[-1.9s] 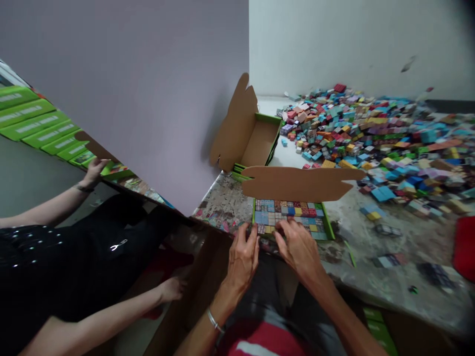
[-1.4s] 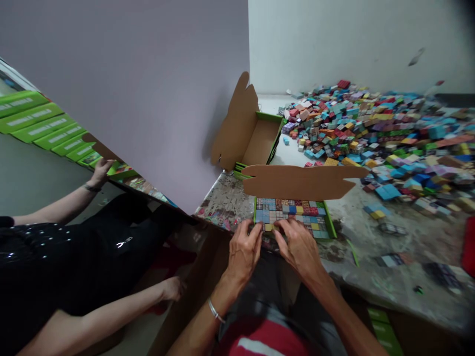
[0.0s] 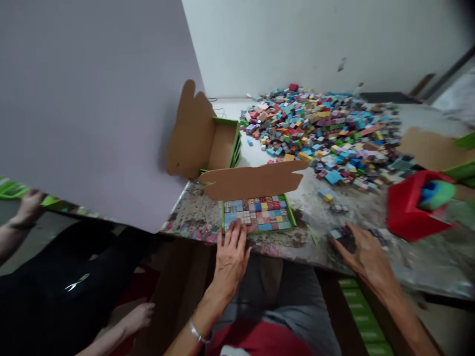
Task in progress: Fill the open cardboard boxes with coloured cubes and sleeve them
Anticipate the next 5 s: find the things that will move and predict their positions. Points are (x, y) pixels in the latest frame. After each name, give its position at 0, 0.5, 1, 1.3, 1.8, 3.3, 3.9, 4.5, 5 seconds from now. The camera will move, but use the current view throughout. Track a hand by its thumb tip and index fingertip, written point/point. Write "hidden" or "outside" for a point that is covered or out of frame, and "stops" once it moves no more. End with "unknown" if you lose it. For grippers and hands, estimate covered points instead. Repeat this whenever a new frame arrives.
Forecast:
grey and maroon cube cluster: (342, 234) (257, 225) (262, 224) (258, 224) (254, 226) hidden hidden hidden hidden
dark purple cube cluster: (378, 237) (378, 237) (378, 237) (378, 237) (378, 237) (370, 236) (261, 219) (268, 220) (254, 226)
left hand: (246, 245)/(246, 226) (239, 247)/(237, 227) (238, 248)/(237, 226) (239, 248)/(237, 226) (240, 246)/(239, 226) (261, 239)/(260, 217) (250, 242)/(249, 219) (262, 239)/(260, 216) (250, 246)/(248, 223)
right hand: (333, 239)/(341, 224) (253, 231)/(264, 218) (262, 226)/(258, 206) (261, 230)/(249, 210) (253, 227)/(256, 217) (362, 236)/(365, 224) (266, 224)/(260, 209) (274, 222)/(268, 215) (260, 235)/(251, 231)

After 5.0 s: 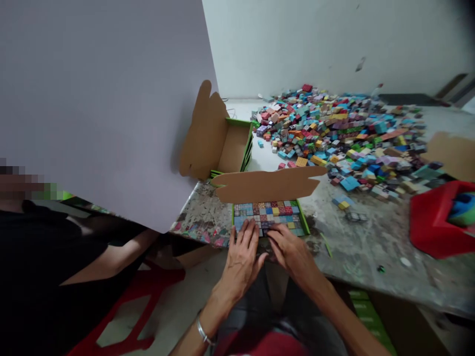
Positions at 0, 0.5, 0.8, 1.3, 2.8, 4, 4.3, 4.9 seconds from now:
small grey cube cluster: (356, 217) (356, 214) (317, 219) (279, 220) hidden hidden hidden hidden
light blue cube cluster: (349, 184) (349, 184) (349, 184) (349, 184) (338, 189) (329, 235) (331, 224) (297, 218)
left hand: (261, 251)/(259, 227) (264, 248)/(269, 229) (266, 251)/(268, 231) (275, 247)/(278, 226) (289, 244)/(294, 222) (331, 269)/(333, 244) (333, 274)/(332, 248) (294, 245)/(291, 223)
right hand: (272, 240)/(262, 235) (354, 214)/(364, 209) (318, 223)/(316, 209) (289, 225)/(281, 213) (339, 190)/(340, 184) (338, 244)/(322, 227) (332, 232)/(326, 217) (302, 223)/(297, 211)

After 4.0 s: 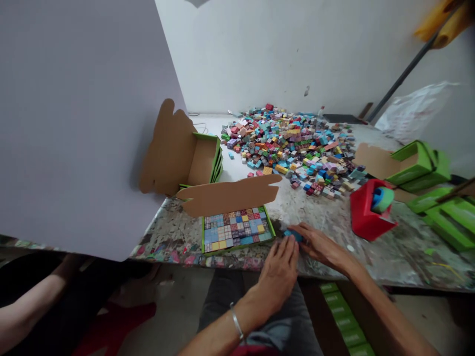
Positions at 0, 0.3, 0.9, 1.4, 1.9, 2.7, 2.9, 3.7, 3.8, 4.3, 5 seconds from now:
light blue cube cluster: (293, 235) (292, 226) (265, 223) (290, 237) (244, 236) hidden hidden hidden hidden hidden hidden
red patterned cube cluster: hidden hidden hidden hidden hidden (283, 224) (290, 225) (289, 227) (289, 227) (289, 221) (260, 237)
left hand: (296, 267)/(295, 244) (298, 272)/(296, 248) (263, 250)/(260, 230) (235, 257)/(234, 237) (239, 258)/(238, 238) (248, 256)/(252, 237) (249, 256)/(252, 237) (269, 266)/(273, 249) (269, 262)/(273, 246) (295, 238)/(298, 220) (243, 254)/(252, 233)
right hand: (301, 242)/(287, 230) (293, 232)/(288, 220) (270, 228)/(264, 217) (285, 238)/(285, 235) (251, 244)/(244, 242) (286, 236)/(283, 217) (296, 242)/(297, 222) (305, 234)/(303, 222) (299, 233)/(304, 220) (297, 234)/(296, 222) (258, 236)/(269, 224)

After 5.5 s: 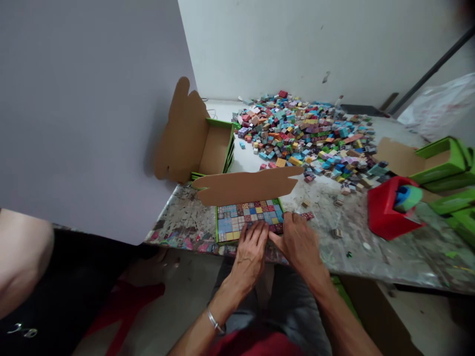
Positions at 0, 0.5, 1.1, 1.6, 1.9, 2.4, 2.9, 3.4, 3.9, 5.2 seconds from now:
green cardboard box with cubes: (250, 217) (250, 217) (250, 217) (250, 217) (252, 217) (256, 222) (275, 226) (278, 227) (279, 231) (281, 234)
red patterned cube cluster: (275, 229) (280, 229) (280, 228) (302, 244) stops
left hand: (259, 246)/(270, 226) (265, 248)/(276, 229) (277, 232)/(282, 227) (276, 247)/(277, 227) (218, 223)/(209, 209) (238, 249)/(218, 205) (253, 254)/(238, 210) (236, 205)/(228, 187) (247, 217)/(243, 211) (242, 221)/(247, 219)
right hand: (272, 230)/(282, 224) (287, 224)/(287, 226) (289, 225)/(288, 225) (285, 227)/(289, 224) (284, 212)/(281, 205) (277, 245)/(286, 205) (297, 251)/(304, 212) (328, 201)/(330, 186) (323, 218)/(323, 204) (323, 230)/(319, 220)

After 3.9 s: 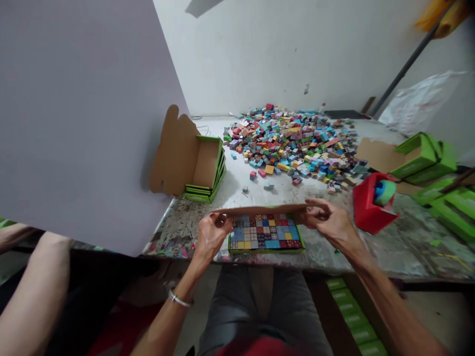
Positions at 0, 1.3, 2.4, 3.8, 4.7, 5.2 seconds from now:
green cardboard box with cubes: (265, 231) (266, 234) (266, 235) (265, 233) (262, 216) (263, 215)
left hand: (233, 220)/(231, 215) (229, 225)/(235, 223) (231, 243)/(232, 228) (219, 252)/(227, 245) (226, 201)/(228, 209) (226, 204)/(227, 212)
right hand: (301, 215)/(304, 203) (302, 226)/(300, 218) (311, 254)/(302, 232) (310, 256)/(299, 247) (299, 206)/(296, 209) (296, 208)/(294, 207)

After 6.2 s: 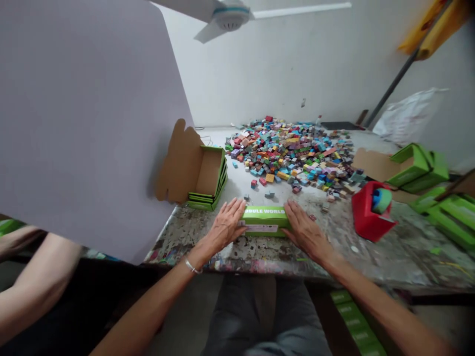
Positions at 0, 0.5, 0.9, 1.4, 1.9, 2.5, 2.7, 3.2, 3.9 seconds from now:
strip of clear tape: hidden hidden (387, 211) (392, 223) (333, 222) (267, 221) (266, 222) (267, 221) hidden
left hand: (246, 227)/(246, 204) (243, 227)/(253, 212) (246, 229)/(255, 213) (248, 226)/(255, 210) (252, 225)/(262, 210) (254, 226)/(262, 211) (255, 225)/(262, 210) (255, 226)/(262, 211) (268, 228)/(258, 213)
right hand: (287, 227)/(287, 208) (371, 215)/(373, 208) (389, 211)/(391, 219) (388, 228)/(385, 234) (384, 240)/(386, 251) (268, 218)/(269, 227) (269, 218)/(270, 225) (273, 229)/(294, 215) (275, 206)/(280, 210)

